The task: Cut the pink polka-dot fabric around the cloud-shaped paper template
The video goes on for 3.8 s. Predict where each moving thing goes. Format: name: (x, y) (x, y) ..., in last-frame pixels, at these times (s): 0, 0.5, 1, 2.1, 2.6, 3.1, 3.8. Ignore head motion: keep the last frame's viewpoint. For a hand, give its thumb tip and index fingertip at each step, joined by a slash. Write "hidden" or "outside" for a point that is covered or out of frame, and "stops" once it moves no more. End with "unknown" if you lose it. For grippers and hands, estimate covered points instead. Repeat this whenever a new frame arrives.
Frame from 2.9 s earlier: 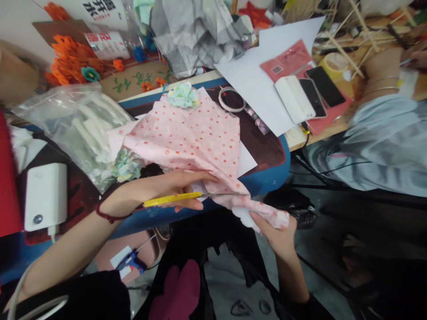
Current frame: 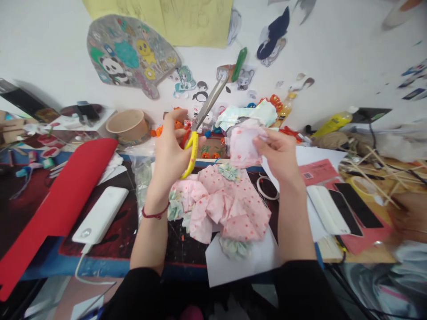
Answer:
yellow and red handled scissors: (195, 129) (161, 188) (165, 192) (158, 187) (155, 190) hidden (164, 148)
large pink polka-dot fabric with green scraps: (223, 203) (223, 203) (234, 200) (220, 195) stops
small pink polka-dot fabric piece with paper template: (247, 145) (319, 139) (367, 140) (284, 139) (233, 161) (223, 166) (224, 161)
left hand: (204, 143)/(189, 115) (166, 187)/(164, 179) (227, 194)/(227, 189) (157, 196)/(148, 192) (158, 187)/(150, 184) (224, 148)/(211, 144) (222, 144)/(194, 129)
right hand: (254, 139)/(250, 132) (329, 135)/(324, 125) (400, 140)/(378, 117) (288, 134)/(289, 128) (234, 157)/(231, 149) (225, 160)/(220, 152) (219, 157)/(218, 157)

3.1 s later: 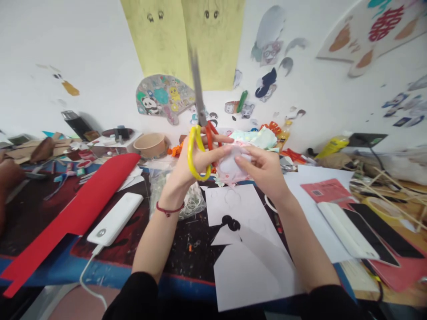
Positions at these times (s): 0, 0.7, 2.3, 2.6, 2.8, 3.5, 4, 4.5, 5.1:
yellow and red handled scissors: (202, 124) (205, 122) (219, 131) (216, 138) (218, 141) (232, 147) (230, 134) (234, 141) (230, 137)
small pink polka-dot fabric piece with paper template: (233, 163) (234, 159) (260, 151) (286, 143) (294, 141) (294, 143) (268, 149) (261, 150) (269, 149)
left hand: (234, 146)/(224, 146) (232, 144)/(212, 134) (230, 148)/(212, 137) (215, 151)/(204, 143) (216, 154)/(206, 147) (236, 160)/(221, 151) (247, 151)/(230, 142) (249, 150)/(225, 144) (234, 144)/(218, 143)
right hand: (234, 157)/(230, 152) (229, 157)/(229, 160) (254, 145)/(259, 163) (280, 135)/(284, 158) (288, 133)/(282, 142) (273, 138)/(280, 130) (252, 149)/(258, 144) (243, 153)/(249, 155) (258, 144)/(262, 149)

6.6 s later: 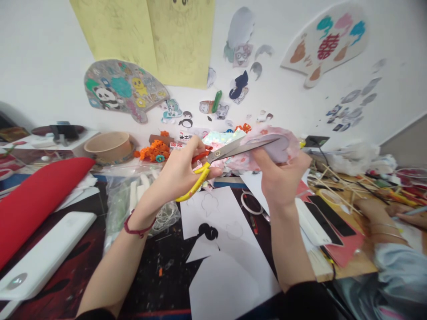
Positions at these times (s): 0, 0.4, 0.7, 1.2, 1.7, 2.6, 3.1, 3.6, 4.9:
small pink polka-dot fabric piece with paper template: (272, 148) (274, 149) (276, 148) (279, 147) (280, 147) (282, 146) (276, 149) (269, 151) (271, 150)
right hand: (251, 146)/(259, 139) (252, 144)/(260, 135) (253, 144)/(262, 135) (257, 142)/(264, 136) (258, 142)/(268, 142) (258, 144)/(268, 135) (253, 147)/(259, 146) (248, 146)/(254, 142) (248, 148)/(256, 149)

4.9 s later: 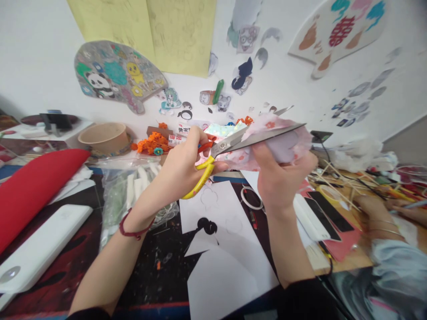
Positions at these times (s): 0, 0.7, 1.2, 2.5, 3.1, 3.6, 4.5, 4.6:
small pink polka-dot fabric piece with paper template: (278, 142) (279, 143) (281, 144) (282, 144) (284, 145) (285, 146) (288, 150) (289, 151)
left hand: (219, 162)/(202, 150) (219, 163)/(203, 151) (216, 164)/(200, 150) (213, 165)/(202, 150) (217, 166)/(201, 151) (214, 165)/(199, 150) stops
right hand: (253, 140)/(262, 141) (253, 140)/(262, 142) (255, 141)/(265, 136) (253, 142)/(261, 133) (255, 144)/(267, 132) (256, 146)/(270, 133) (259, 152)/(277, 137) (260, 153)/(278, 138)

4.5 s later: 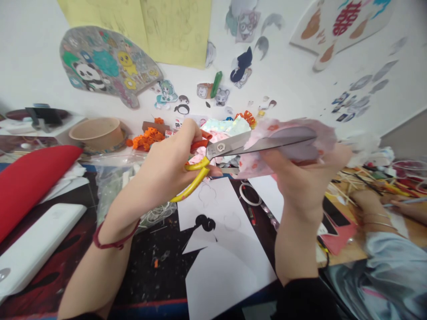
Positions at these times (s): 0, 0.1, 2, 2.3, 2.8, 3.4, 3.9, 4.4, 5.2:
left hand: (209, 164)/(194, 147) (209, 163)/(195, 148) (213, 164)/(193, 150) (217, 165)/(192, 150) (216, 168)/(197, 147) (227, 170)/(197, 146) (229, 170)/(196, 149) (214, 170)/(198, 151) (219, 173)/(201, 155)
right hand: (259, 147)/(280, 130) (259, 149)/(280, 132) (261, 141)/(274, 121) (266, 139)/(298, 120) (261, 140)/(281, 130) (263, 138)/(278, 132) (263, 139)/(276, 127) (267, 145)/(274, 160) (268, 143)/(279, 169)

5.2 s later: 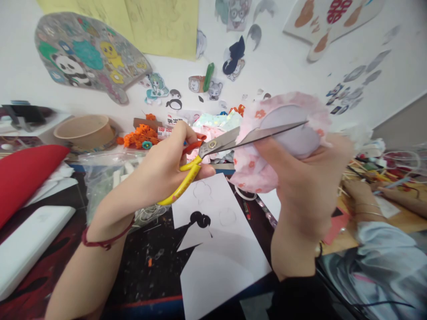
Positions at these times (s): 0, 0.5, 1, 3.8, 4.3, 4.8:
small pink polka-dot fabric piece with paper template: (284, 136) (285, 136) (286, 136) (290, 131) (292, 134) (294, 137)
left hand: (209, 168)/(190, 150) (211, 168)/(191, 150) (212, 167)/(191, 149) (216, 163)/(187, 147) (211, 165)/(185, 147) (212, 171)/(185, 146)
right hand: (257, 134)/(269, 161) (256, 137)/(271, 163) (257, 136)/(281, 168) (256, 127)/(257, 145) unknown

